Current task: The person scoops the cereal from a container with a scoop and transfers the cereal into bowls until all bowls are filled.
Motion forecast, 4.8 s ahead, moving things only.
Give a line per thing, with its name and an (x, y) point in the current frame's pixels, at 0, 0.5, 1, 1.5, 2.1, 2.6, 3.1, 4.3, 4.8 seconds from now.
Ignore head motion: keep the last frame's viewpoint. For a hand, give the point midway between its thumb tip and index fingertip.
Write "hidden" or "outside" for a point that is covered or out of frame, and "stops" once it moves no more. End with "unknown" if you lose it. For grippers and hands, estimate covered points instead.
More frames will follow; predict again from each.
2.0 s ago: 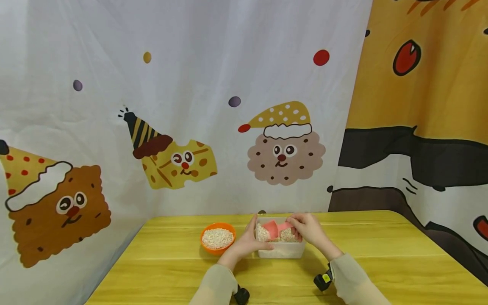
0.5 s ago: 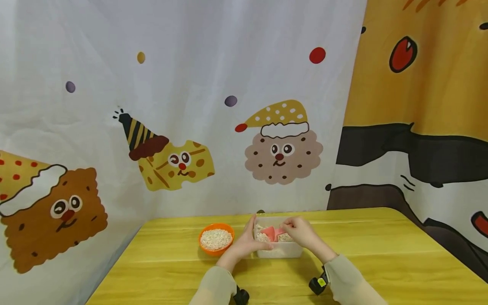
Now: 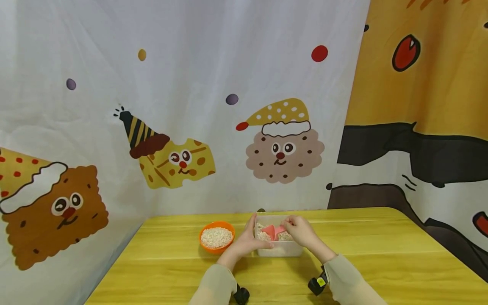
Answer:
pink plastic scoop: (272, 231) (273, 231) (277, 223) (284, 214) (285, 211) (286, 210) (286, 212) (273, 209) (255, 209)
right hand: (283, 226) (285, 225) (294, 216) (303, 209) (305, 207) (306, 206) (305, 208) (291, 205) (273, 204)

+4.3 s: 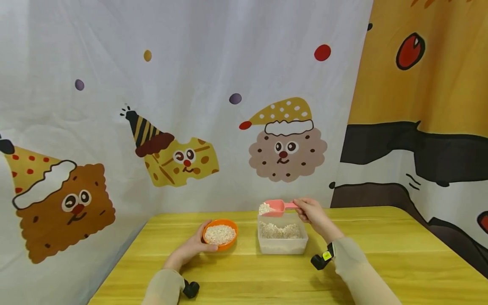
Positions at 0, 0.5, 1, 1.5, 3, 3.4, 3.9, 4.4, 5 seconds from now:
pink plastic scoop: (275, 208) (258, 207) (245, 213) (233, 218) (236, 220) (238, 217) (267, 209) (287, 212) (291, 216)
right hand: (294, 204) (276, 202) (261, 205) (248, 208) (242, 208) (247, 204) (282, 199) (305, 203) (307, 207)

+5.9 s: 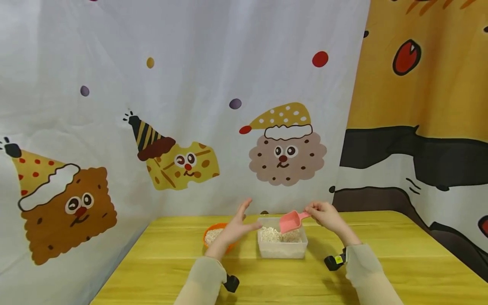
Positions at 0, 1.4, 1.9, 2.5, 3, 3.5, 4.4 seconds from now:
pink plastic scoop: (291, 221) (288, 230) (282, 231) (275, 231) (276, 230) (279, 220) (281, 216)
left hand: (257, 211) (267, 229) unknown
right hand: (307, 212) (300, 225) (295, 227) (284, 230) (286, 227) (293, 220) (297, 217)

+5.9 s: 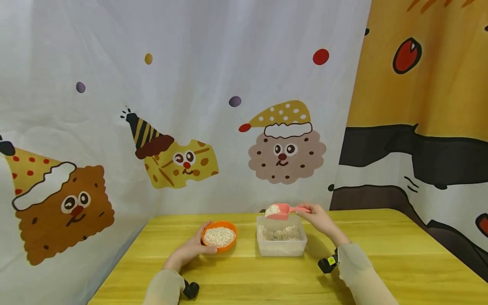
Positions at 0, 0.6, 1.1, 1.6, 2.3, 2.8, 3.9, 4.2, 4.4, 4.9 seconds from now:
pink plastic scoop: (281, 211) (264, 209) (244, 212) (232, 218) (228, 220) (235, 219) (242, 214) (257, 210) (268, 211) (281, 227)
right hand: (296, 212) (278, 209) (257, 211) (243, 214) (236, 215) (240, 212) (251, 209) (270, 204) (281, 206) (293, 222)

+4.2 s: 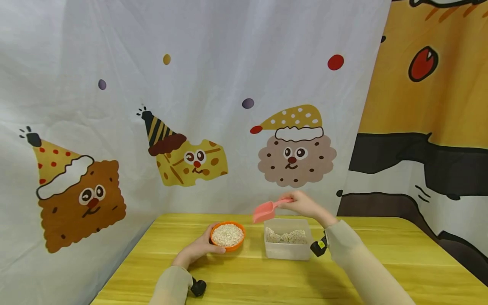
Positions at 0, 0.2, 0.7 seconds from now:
pink plastic scoop: (265, 211) (276, 213) (289, 229)
right hand: (278, 206) (289, 209) (302, 225)

